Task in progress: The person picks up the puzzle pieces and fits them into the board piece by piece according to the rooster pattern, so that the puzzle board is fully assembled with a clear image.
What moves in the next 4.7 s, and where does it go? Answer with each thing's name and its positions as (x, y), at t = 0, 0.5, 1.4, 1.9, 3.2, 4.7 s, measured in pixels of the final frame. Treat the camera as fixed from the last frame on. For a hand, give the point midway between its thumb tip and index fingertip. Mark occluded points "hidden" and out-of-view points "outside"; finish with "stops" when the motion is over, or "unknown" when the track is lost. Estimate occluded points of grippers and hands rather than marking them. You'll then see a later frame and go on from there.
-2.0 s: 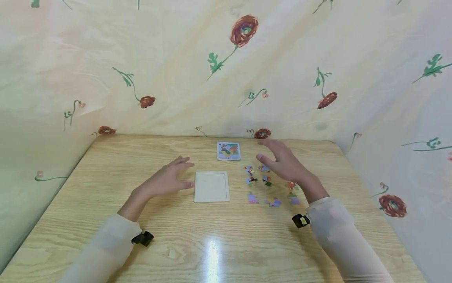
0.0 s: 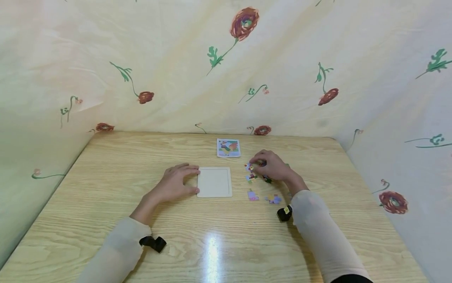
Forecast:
rooster head corner puzzle piece: (250, 167) (248, 165) (229, 165) (218, 169) (208, 169) (206, 174)
right hand: (259, 166) (258, 166) (239, 166) (228, 169) (217, 170) (237, 167)

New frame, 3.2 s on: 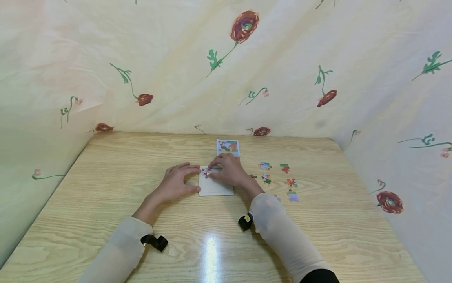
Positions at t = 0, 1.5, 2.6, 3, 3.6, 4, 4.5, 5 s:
blue and green puzzle piece: (265, 166) (265, 166) (265, 166) (265, 169) (265, 168) (262, 168) (247, 168) (232, 169)
right hand: (216, 173) (236, 170) (280, 170) (277, 172) (277, 171) (273, 169) (258, 168) (243, 170)

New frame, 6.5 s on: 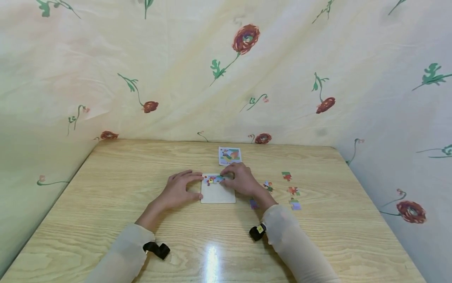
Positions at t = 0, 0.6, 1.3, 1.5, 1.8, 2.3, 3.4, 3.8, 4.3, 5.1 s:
right hand: (227, 180) (227, 178) (227, 176) (227, 176) (227, 175) (238, 172) (294, 164) (298, 167) (297, 169) (296, 172)

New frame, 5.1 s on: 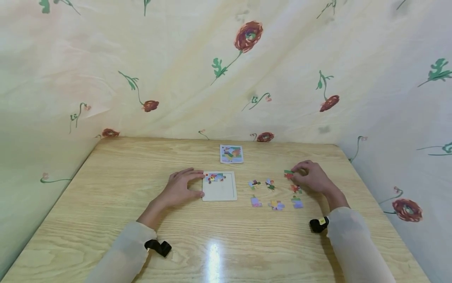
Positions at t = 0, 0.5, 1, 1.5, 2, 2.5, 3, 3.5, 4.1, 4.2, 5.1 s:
green and red corner puzzle piece: (289, 175) (284, 171) (269, 171) (252, 170) (239, 172) (230, 173) (228, 175) stops
right hand: (299, 175) (293, 172) (278, 172) (260, 171) (248, 172) (240, 173) (238, 175) stops

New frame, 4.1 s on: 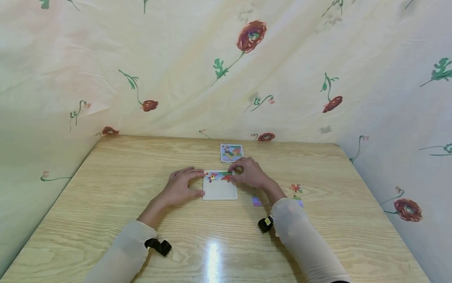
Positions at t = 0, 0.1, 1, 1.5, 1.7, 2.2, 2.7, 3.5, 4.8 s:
right hand: (236, 176) (236, 176) (235, 177) (237, 177) (241, 176) (260, 178) (266, 182) (265, 183) (262, 182)

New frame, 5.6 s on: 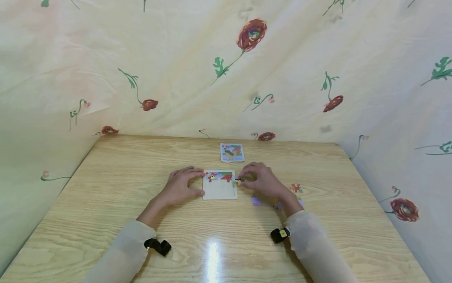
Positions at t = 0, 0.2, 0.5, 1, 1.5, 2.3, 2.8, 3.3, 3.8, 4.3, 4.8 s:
rooster chest edge puzzle piece: (237, 181) (230, 181) (223, 181) (216, 182) (212, 183) stops
right hand: (247, 182) (240, 183) (233, 183) (226, 182) (221, 183) (221, 184) stops

